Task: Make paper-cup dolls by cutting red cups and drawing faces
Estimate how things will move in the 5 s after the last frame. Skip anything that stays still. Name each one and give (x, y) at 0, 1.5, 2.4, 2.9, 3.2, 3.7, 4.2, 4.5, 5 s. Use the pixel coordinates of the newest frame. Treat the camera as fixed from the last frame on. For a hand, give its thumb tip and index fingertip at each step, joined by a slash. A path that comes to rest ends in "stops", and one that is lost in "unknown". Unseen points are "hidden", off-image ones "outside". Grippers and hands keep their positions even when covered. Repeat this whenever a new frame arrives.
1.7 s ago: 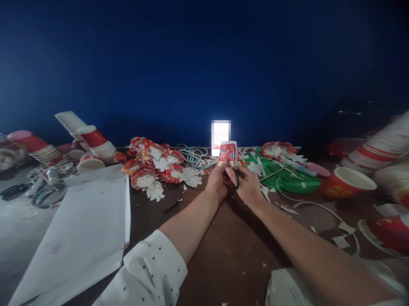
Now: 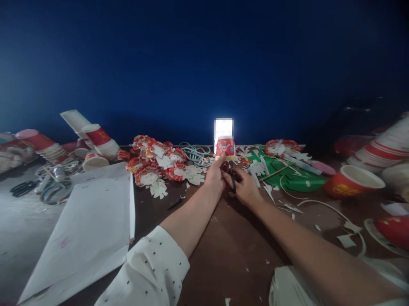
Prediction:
black-handled scissors: (232, 174) (235, 172) (239, 169) (241, 168) (237, 170) (232, 173) (229, 174) stops
left hand: (224, 152)/(224, 160) (225, 154)/(229, 160) (229, 155)/(233, 162) (226, 155)/(228, 159) unknown
right hand: (224, 175)/(225, 173) (228, 172)/(228, 170) (230, 168)/(230, 169) (232, 167)/(231, 169) unknown

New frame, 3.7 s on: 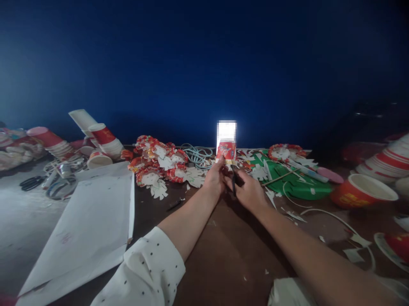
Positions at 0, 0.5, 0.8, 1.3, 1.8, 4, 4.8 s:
red paper cup with cut strips: (226, 153) (223, 152) (219, 149) (220, 150) (226, 155) (234, 156) (227, 152)
black-handled scissors: (233, 177) (230, 178) (231, 177) (230, 179) (233, 179) (242, 175) (237, 174)
left hand: (223, 155)/(223, 164) (220, 155)/(225, 161) (217, 153)/(223, 160) (217, 154)/(222, 159) (222, 157)/(228, 164) (231, 159)/(235, 169) (226, 158)/(225, 159)
right hand: (228, 180)/(230, 174) (226, 182)/(227, 177) (225, 183)/(226, 179) (225, 184)/(225, 183) (227, 181)/(227, 178) (232, 171)/(232, 178) (229, 177)/(228, 175)

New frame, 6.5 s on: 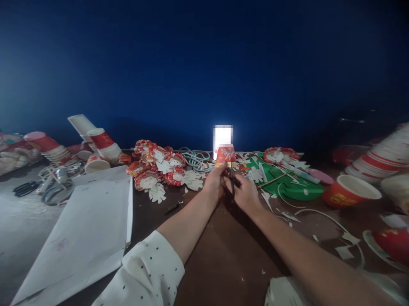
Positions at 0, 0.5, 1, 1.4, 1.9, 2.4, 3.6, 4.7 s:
right hand: (225, 180)/(226, 182) (228, 178)/(228, 181) (228, 175)/(230, 182) (229, 172)/(232, 181) (227, 177)/(227, 179) (224, 182)/(223, 179) (229, 174)/(231, 181) (224, 182)/(225, 181)

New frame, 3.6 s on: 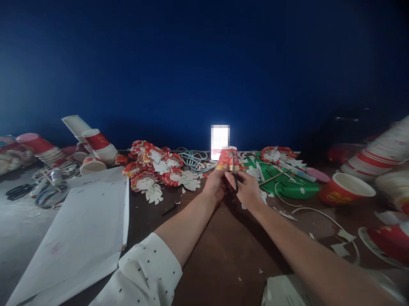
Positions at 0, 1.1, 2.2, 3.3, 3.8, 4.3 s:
left hand: (226, 165)/(229, 170) (220, 158)/(219, 166) unknown
right hand: (226, 173)/(228, 181) (222, 181)/(223, 181) (223, 180)/(223, 179) (227, 173)/(229, 180) (228, 173)/(231, 176) (223, 181)/(223, 178)

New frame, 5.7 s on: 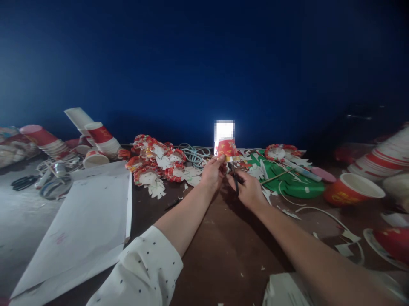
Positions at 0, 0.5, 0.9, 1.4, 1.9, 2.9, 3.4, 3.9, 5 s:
red paper cup with cut strips: (226, 150) (232, 154) (232, 154) (235, 156) (232, 155) (227, 153) (231, 155) (233, 156) (231, 153)
left hand: (225, 154)/(223, 157) (232, 157)/(231, 159) (232, 158)/(230, 159) (234, 160)/(234, 160) (232, 158)/(229, 160) (227, 155)/(224, 159) (231, 159)/(231, 160) (233, 161)/(234, 163) (228, 157)/(227, 158)

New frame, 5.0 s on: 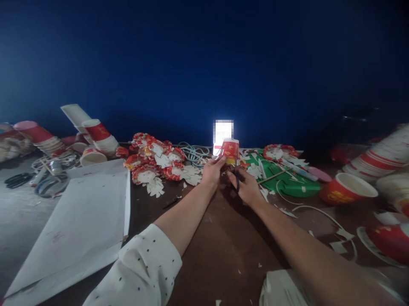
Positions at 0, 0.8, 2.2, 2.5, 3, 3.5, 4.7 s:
black-handled scissors: (236, 174) (236, 174) (239, 174) (246, 171) (254, 173) (263, 176) (264, 176)
right hand: (228, 173)/(227, 175) (228, 173)/(229, 177) (230, 173)/(231, 178) (236, 173)/(241, 172) (246, 177)/(249, 175) (253, 176)/(256, 178) (257, 179)/(262, 183)

